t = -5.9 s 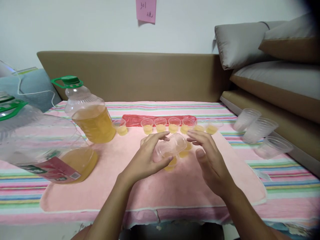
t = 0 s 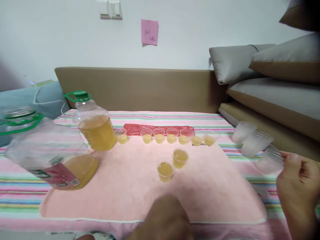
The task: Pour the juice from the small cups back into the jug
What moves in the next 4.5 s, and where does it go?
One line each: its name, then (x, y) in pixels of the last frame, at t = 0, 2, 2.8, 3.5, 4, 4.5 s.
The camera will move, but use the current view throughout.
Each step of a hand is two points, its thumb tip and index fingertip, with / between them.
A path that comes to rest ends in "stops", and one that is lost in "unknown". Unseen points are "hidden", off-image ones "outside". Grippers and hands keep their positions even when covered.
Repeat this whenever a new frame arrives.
clear plastic juice cup: (122, 136) (120, 133) (175, 152) (196, 156) (188, 162) (183, 165)
left hand: (181, 218)/(183, 218) (127, 132)/(106, 128) (181, 154)/(155, 129) (171, 191)/(155, 155) (170, 176)/(157, 155) (171, 178)/(157, 155)
right hand: (289, 158)/(277, 155) (245, 144)/(236, 145) (170, 161)/(179, 140) (191, 162)/(200, 145) (185, 168)/(191, 151) (182, 171)/(183, 155)

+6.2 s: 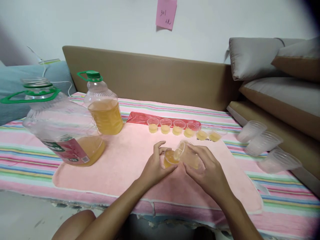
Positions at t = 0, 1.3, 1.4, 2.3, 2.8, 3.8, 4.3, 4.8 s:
clear plastic juice cup: (187, 155) (186, 154) (187, 154) (207, 150) (189, 152) (186, 151) (205, 144) (248, 131)
right hand: (188, 161)/(187, 147) (185, 160)/(187, 145) (185, 160)/(188, 145) (201, 151)/(206, 138) (189, 159)/(188, 143) (185, 158)/(186, 142) (197, 147)/(208, 133) (237, 130)/(250, 125)

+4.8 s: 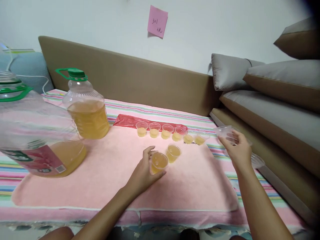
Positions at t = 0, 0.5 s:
clear plastic juice cup: (226, 137) (217, 134)
right hand: (218, 136)/(228, 131) (211, 137)/(215, 129)

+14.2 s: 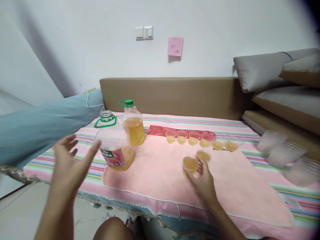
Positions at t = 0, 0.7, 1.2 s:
left hand: (100, 141)/(78, 135) (115, 120)/(96, 118) (118, 122)/(110, 122)

